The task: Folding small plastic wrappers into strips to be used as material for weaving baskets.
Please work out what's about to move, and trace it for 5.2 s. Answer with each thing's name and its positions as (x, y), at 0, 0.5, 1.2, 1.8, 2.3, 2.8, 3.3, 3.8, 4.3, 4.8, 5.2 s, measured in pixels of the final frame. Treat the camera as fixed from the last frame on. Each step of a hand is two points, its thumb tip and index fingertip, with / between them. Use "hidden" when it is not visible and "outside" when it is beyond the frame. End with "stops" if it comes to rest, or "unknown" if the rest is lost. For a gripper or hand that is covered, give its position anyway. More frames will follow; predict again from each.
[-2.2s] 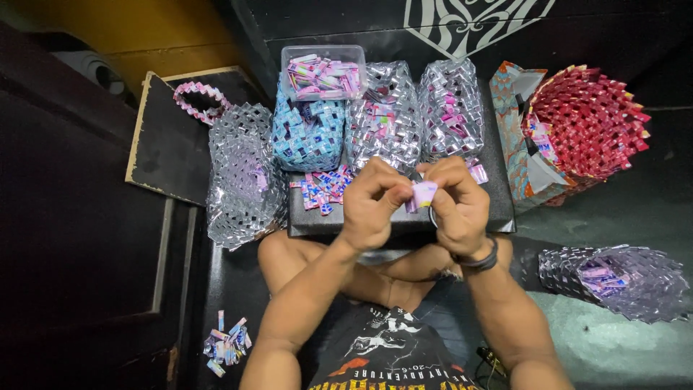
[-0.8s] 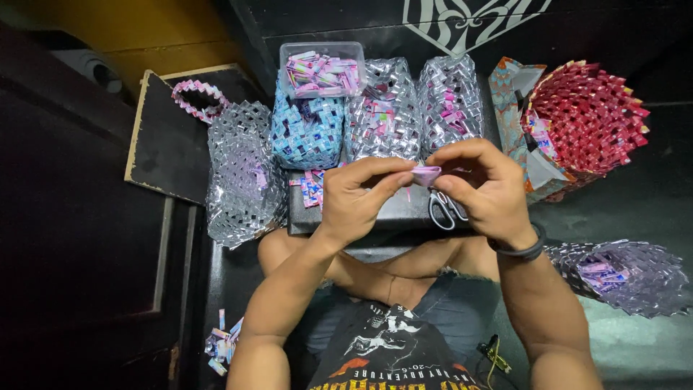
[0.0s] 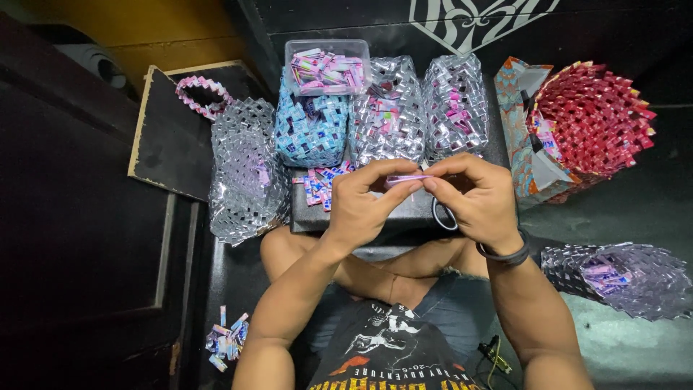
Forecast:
pink and blue plastic wrapper: (408, 179) (413, 182) (408, 180) (415, 179) (413, 185) (402, 185) (410, 191) stops
left hand: (417, 183)/(413, 165) (411, 182)/(410, 173) (407, 182)/(399, 166) (400, 179)/(403, 172) (399, 182)/(403, 179) (415, 191)/(410, 178) (405, 192)/(402, 187) (396, 187)/(394, 190) (399, 190)/(397, 190) (402, 190)/(401, 190) (392, 185)/(392, 188)
right hand: (426, 183)/(427, 176) (423, 182)/(423, 183) (423, 185)/(420, 182) (421, 187)/(422, 177) (426, 188)/(425, 186) (424, 182)/(419, 181) (423, 186)/(419, 188) stops

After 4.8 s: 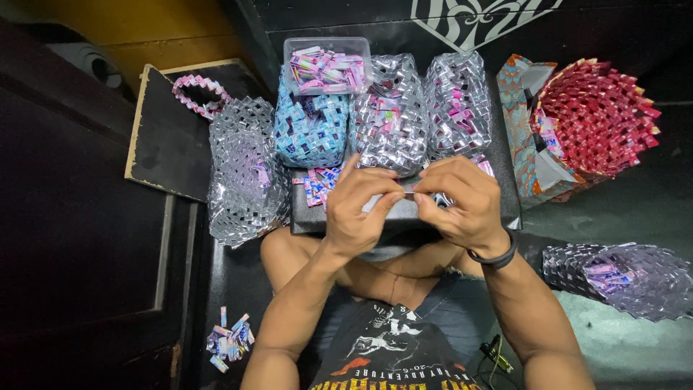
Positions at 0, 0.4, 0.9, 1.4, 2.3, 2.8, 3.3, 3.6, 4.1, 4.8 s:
pink and blue plastic wrapper: (409, 193) (407, 189) (414, 193) (415, 191) (398, 183) (401, 180) (399, 175) (398, 174) (396, 179) (398, 182)
left hand: (401, 190)/(399, 190) (391, 185)/(390, 188) (410, 193)/(409, 188) (410, 191)/(408, 189) (382, 180)/(383, 180) (399, 181)/(400, 176) (395, 181)/(395, 170) (391, 178)/(389, 170) (395, 180)/(390, 179) (397, 183)/(394, 179)
right hand: (414, 190)/(418, 191) (422, 187)/(421, 187) (413, 189)/(418, 188) (420, 188)/(419, 185) (418, 175)/(416, 175) (412, 177)/(408, 175) (407, 179)/(409, 170) (408, 176)/(406, 174) (406, 179)/(404, 177) (404, 185)/(403, 182)

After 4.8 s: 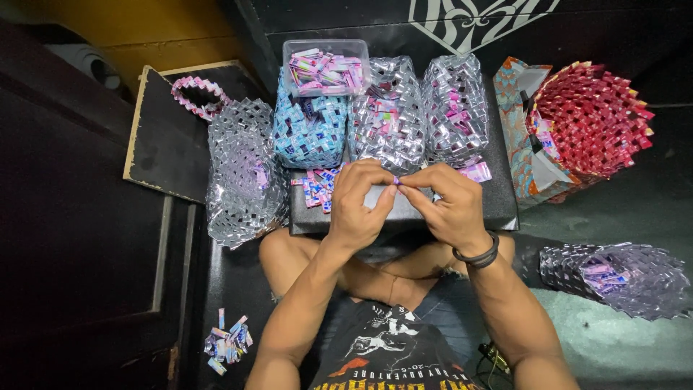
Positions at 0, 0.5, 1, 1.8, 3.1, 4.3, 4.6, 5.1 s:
pink and blue plastic wrapper: (397, 182) (405, 177) (402, 177) (407, 178) (403, 177) (410, 178) stops
left hand: (396, 183)/(394, 179) (403, 195)/(400, 176) (401, 189)/(400, 183) (402, 188)/(403, 188) (408, 189)/(411, 180) (405, 188)/(407, 184) (407, 191)/(408, 182) (414, 178)/(413, 169)
right hand: (403, 185)/(403, 182) (411, 177)/(412, 176) (408, 184)/(415, 184) (416, 180)/(415, 182) (411, 184)/(414, 177) (413, 185)/(418, 180) (411, 186)/(422, 178) (418, 165)/(421, 168)

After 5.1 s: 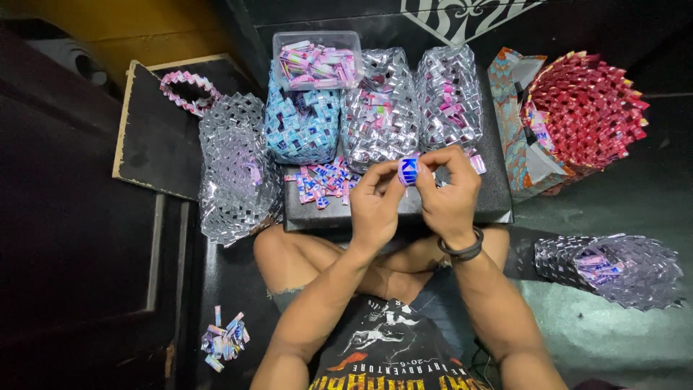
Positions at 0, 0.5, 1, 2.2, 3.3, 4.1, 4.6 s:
left hand: (410, 174)/(409, 165) (402, 176)/(395, 164) (409, 179)/(402, 166) (408, 180)/(408, 178) (414, 186)/(413, 178) (414, 187)/(410, 181) (417, 185)/(419, 186)
right hand: (414, 161)/(417, 164) (421, 163)/(420, 161) (416, 171)/(417, 169) (416, 174)/(419, 175) (417, 179)/(426, 174) (420, 183)/(425, 181) (423, 182)/(423, 178)

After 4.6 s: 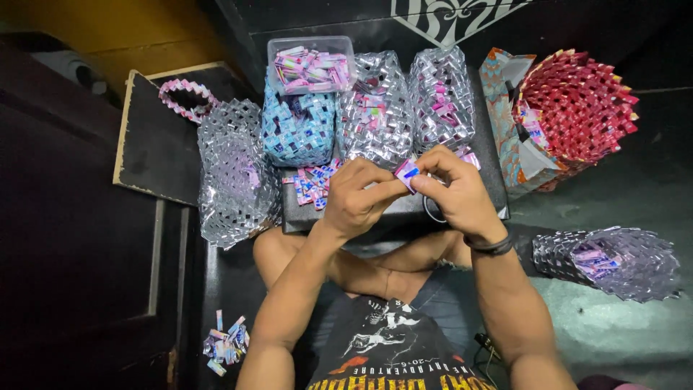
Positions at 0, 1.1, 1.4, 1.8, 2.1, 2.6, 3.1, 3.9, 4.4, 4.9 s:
pink and blue plastic wrapper: (407, 173) (402, 168) (400, 169) (401, 170) (406, 172) (408, 173) (399, 162) (401, 160) (393, 158) (391, 158)
left hand: (405, 185)/(408, 186) (398, 178)/(399, 175) (396, 180)/(396, 176) (396, 180)/(397, 179) (401, 183)/(400, 179) (403, 184)/(403, 176) (398, 175)/(393, 166) (396, 169)/(392, 164) (389, 168)/(386, 165) (391, 171)/(390, 170)
right hand: (412, 183)/(412, 179) (409, 174)/(411, 173) (407, 173)/(411, 172) (405, 177)/(412, 176) (409, 180)/(414, 179) (407, 185)/(420, 178) (405, 169)/(405, 169) (404, 169)/(403, 170) (398, 172)/(400, 169) (400, 166)/(399, 168)

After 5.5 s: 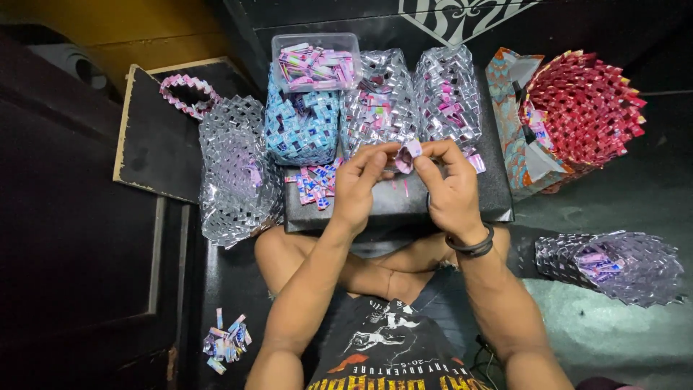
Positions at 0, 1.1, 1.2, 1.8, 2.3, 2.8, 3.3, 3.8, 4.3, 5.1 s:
pink and blue plastic wrapper: (407, 156) (398, 161) (396, 163) (399, 168) (402, 166) (419, 228) (421, 201) (403, 172) (401, 170) (390, 173)
left hand: (383, 152)/(395, 144) (393, 165)/(396, 153) (392, 165)/(397, 157) (390, 170)/(396, 170) (395, 171)/(397, 169) (399, 232)/(399, 232) (406, 210)/(409, 204) (400, 182)/(400, 175) (397, 174)/(391, 166) (396, 180)/(391, 167)
right hand: (416, 160)/(415, 161) (403, 170)/(405, 169) (400, 170)/(403, 169) (408, 174)/(405, 173) (407, 173)/(407, 173) (446, 224)/(439, 232) (434, 208)/(437, 205) (411, 181)/(407, 169) (413, 175)/(415, 171) (403, 179)/(404, 163)

